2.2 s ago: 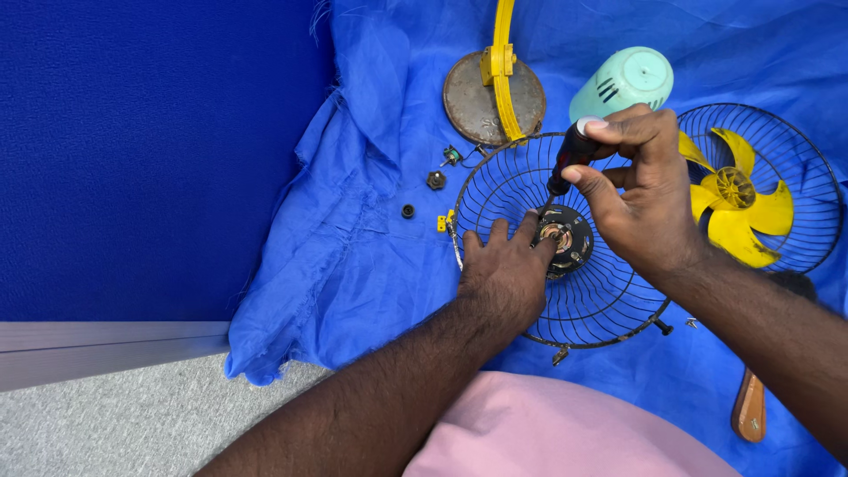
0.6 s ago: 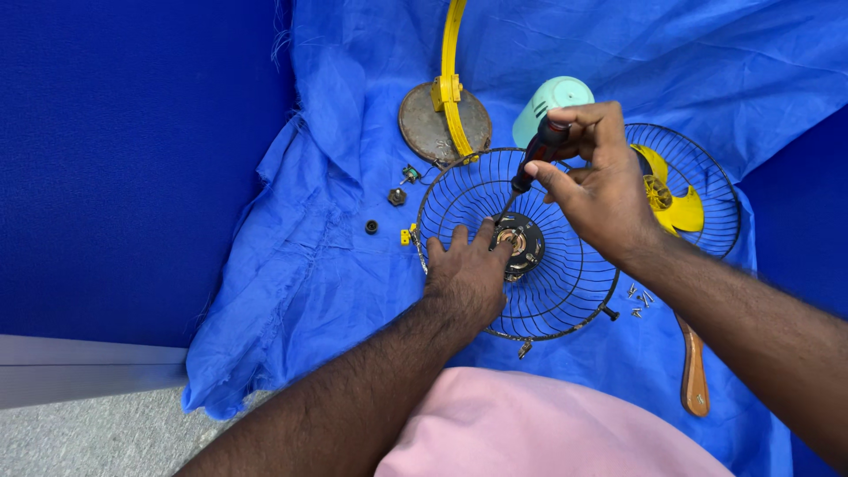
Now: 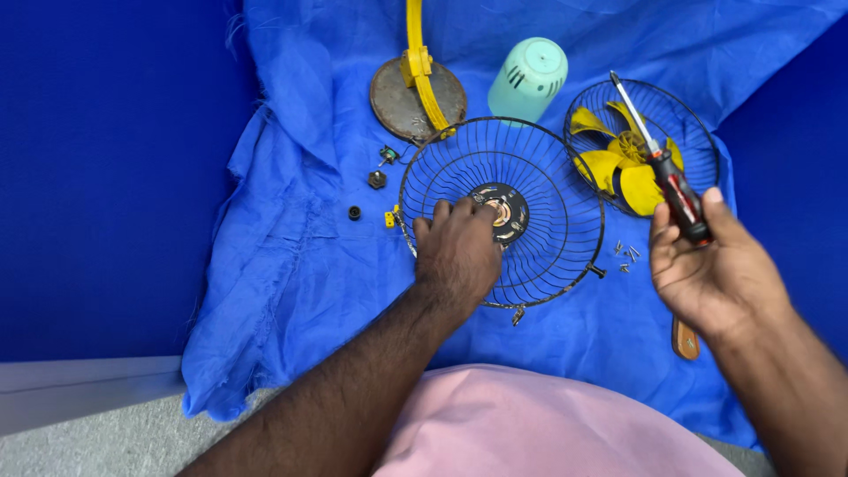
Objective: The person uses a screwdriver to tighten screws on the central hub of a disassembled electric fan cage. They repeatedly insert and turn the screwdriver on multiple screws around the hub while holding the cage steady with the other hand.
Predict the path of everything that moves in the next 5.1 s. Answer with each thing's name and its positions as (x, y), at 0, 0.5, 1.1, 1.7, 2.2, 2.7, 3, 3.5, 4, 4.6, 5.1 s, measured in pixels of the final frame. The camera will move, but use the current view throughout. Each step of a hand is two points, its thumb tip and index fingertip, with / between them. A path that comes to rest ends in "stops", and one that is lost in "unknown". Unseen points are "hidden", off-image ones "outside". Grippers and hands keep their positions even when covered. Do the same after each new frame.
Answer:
black and red screwdriver: (659, 162) (667, 279) (719, 298) (687, 253) (681, 256) (662, 255) (658, 255) (661, 257) (700, 233) (603, 231) (583, 207)
small silver screw: hidden hidden hidden hidden hidden hidden hidden (634, 263) (638, 231) (553, 255) (538, 240)
left hand: (491, 250)/(487, 217) (609, 277)/(573, 291) (689, 280)/(654, 289) (696, 296)/(671, 303) (685, 292)/(662, 299) (656, 287)/(631, 296) (631, 282)/(609, 290) (600, 278)/(581, 287) (585, 256)/(568, 235) (549, 250)/(555, 260) (509, 207)/(521, 208)
right hand: (714, 184)/(690, 194) (652, 304)/(643, 297) (682, 294)/(670, 294) (660, 267)/(671, 265) (655, 264)/(665, 261) (642, 265)/(652, 259) (634, 266)/(644, 256) (634, 268)/(641, 264) (645, 244)/(645, 237) (556, 256)/(570, 245) (593, 242)/(585, 199)

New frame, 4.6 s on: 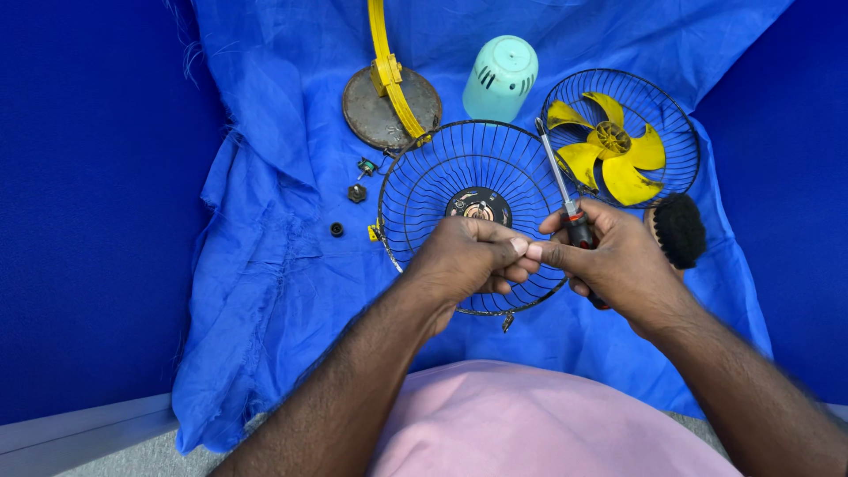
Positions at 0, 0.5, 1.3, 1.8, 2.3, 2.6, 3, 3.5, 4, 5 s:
black and red screwdriver: (575, 220) (552, 197) (626, 161) (642, 151) (656, 139) (661, 132) (657, 142) (717, 136) (724, 248) (652, 245)
small silver screw: (527, 248) (511, 234) (483, 211) (492, 203) (501, 193) (501, 189) (500, 183) (541, 190) (672, 233) (629, 255)
left hand: (522, 243)/(530, 253) (478, 203)/(492, 203) (472, 211)/(484, 206) (481, 200)/(493, 192) (490, 186)/(498, 182) (492, 185)/(500, 179) (492, 180)/(498, 172) (532, 184)/(537, 185) (666, 231)/(643, 215) (599, 228)/(587, 238)
right hand: (529, 248)/(544, 236) (563, 232)/(555, 189) (719, 122)/(698, 128) (747, 107)/(724, 129) (768, 100)/(764, 83) (763, 106)/(825, 43) (756, 96)/(815, 90) (825, 125)/(801, 148) (698, 254)/(674, 238) (632, 259)/(634, 250)

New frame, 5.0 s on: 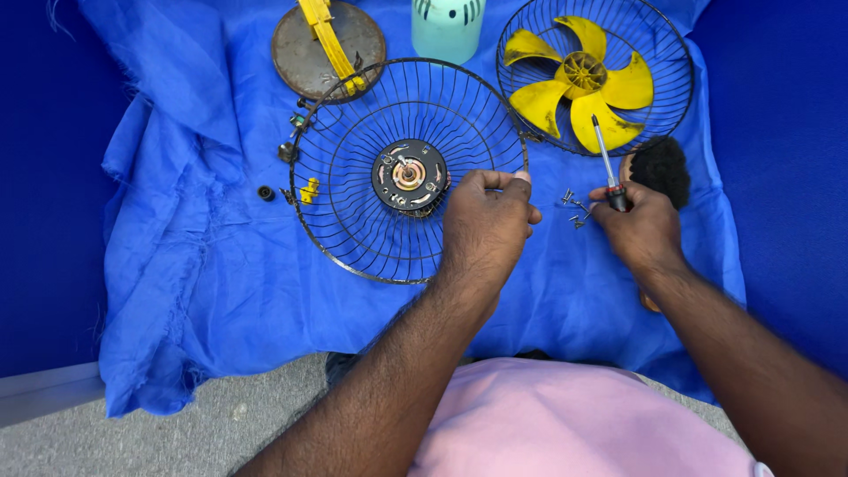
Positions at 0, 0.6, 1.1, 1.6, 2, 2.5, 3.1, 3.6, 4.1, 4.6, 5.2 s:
black and red screwdriver: (615, 193) (573, 193) (653, 163) (676, 92) (551, 125) (501, 82) (549, 78) (565, 90) (572, 88) (548, 36) (447, 20)
long silver screw: hidden hidden (600, 158) (576, 97) (460, 76) (391, 124) (405, 140) (422, 147) (432, 150) (435, 137) (433, 134)
left hand: (528, 177)/(523, 189) (492, 188)/(491, 201) (521, 179)/(517, 176) (563, 115)/(572, 92) (447, 85)/(463, 84) (385, 142)/(392, 134) (393, 143)/(407, 146) (412, 154)/(418, 155) (421, 153)/(427, 157) (431, 142)/(432, 149) (433, 132)/(432, 130)
right hand: (593, 210)/(596, 200) (558, 207)/(562, 194) (619, 153)/(616, 156) (590, 95)/(590, 82) (531, 146)/(533, 134) (540, 94)/(567, 41) outside (652, 10)/outside (660, 15)/outside outside outside

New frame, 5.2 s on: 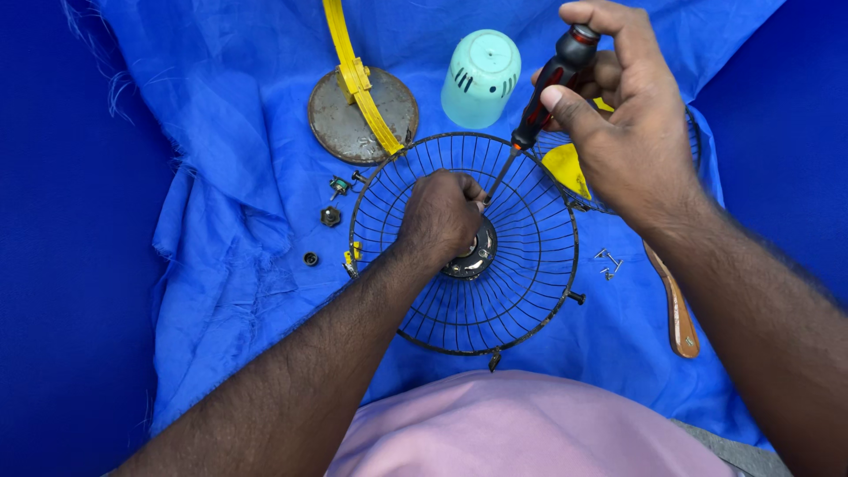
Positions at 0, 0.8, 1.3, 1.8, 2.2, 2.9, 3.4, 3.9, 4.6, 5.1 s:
black and red screwdriver: (527, 130) (527, 142) (524, 141) (519, 144) (511, 149) (527, 148) (527, 147) stops
long silver screw: (482, 208) (480, 212) (477, 218) stops
left hand: (482, 207)/(480, 204) (474, 209)/(479, 203) (469, 267)/(456, 228) (464, 300)/(451, 239) stops
right hand: (552, 98)/(572, 20) (543, 120)/(582, 45) (552, 111)/(576, 52) (545, 106)/(571, 52) (533, 117)/(565, 66) (538, 113)/(583, 68) (559, 111)/(578, 55) (551, 117)/(569, 54) (558, 113)/(573, 49) (543, 113)/(572, 59)

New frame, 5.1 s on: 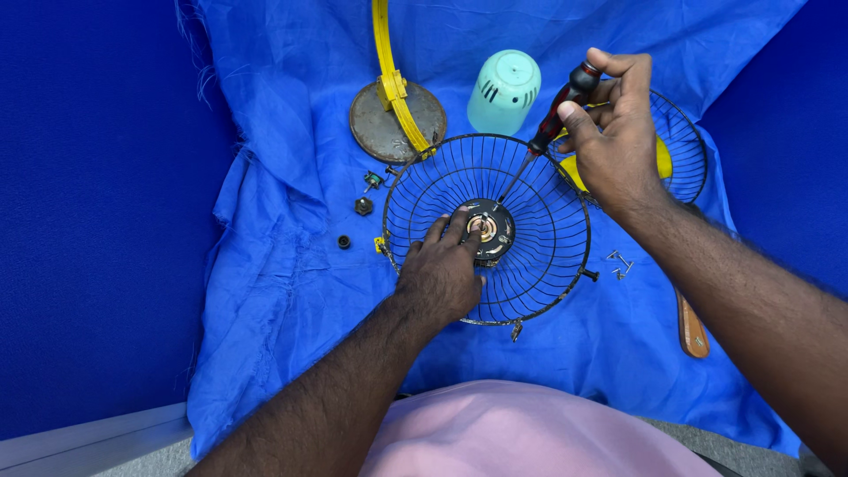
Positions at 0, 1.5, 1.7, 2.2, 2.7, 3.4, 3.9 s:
right hand: (565, 109)/(595, 58) (569, 119)/(601, 68) (573, 108)/(595, 58) (563, 113)/(594, 65) (561, 109)/(606, 74) (560, 104)/(608, 76) (579, 96)/(603, 58)

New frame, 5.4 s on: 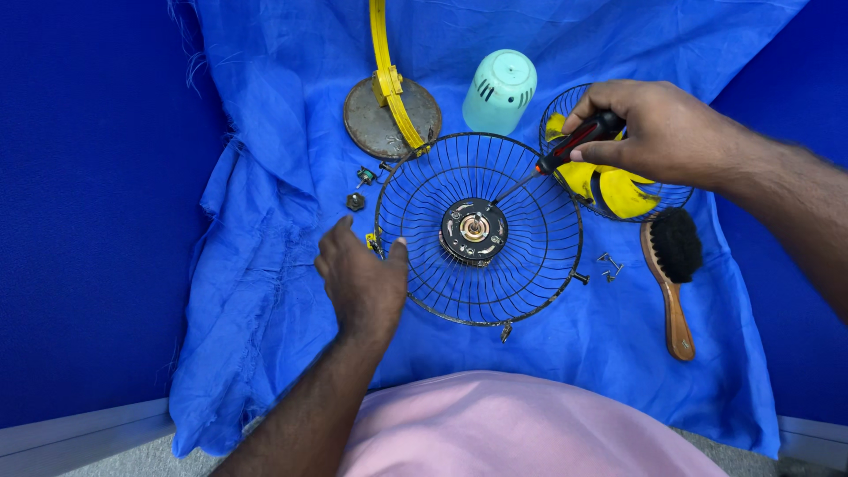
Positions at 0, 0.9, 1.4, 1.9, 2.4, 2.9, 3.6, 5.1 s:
black and red screwdriver: (554, 159) (589, 210) (555, 256) (574, 246) (583, 249) (578, 255) stops
black wire fan cage with motor hub: (474, 229) (472, 229) (436, 219) (453, 211) (455, 213) (455, 219) (455, 220) (447, 219)
left hand: (399, 246)/(344, 220) (414, 237)/(415, 218) (371, 188)/(385, 187) (370, 162)/(388, 166) (366, 167)/(388, 174) (371, 167)/(392, 175) (373, 168)/(394, 176) (364, 168)/(388, 174)
right hand: (577, 154)/(572, 129) (620, 221)/(617, 242) (567, 276)/(583, 263) (590, 273)/(599, 255) (598, 275)/(613, 263) (599, 271)/(606, 274) (589, 285)/(596, 257) (583, 282)/(591, 246)

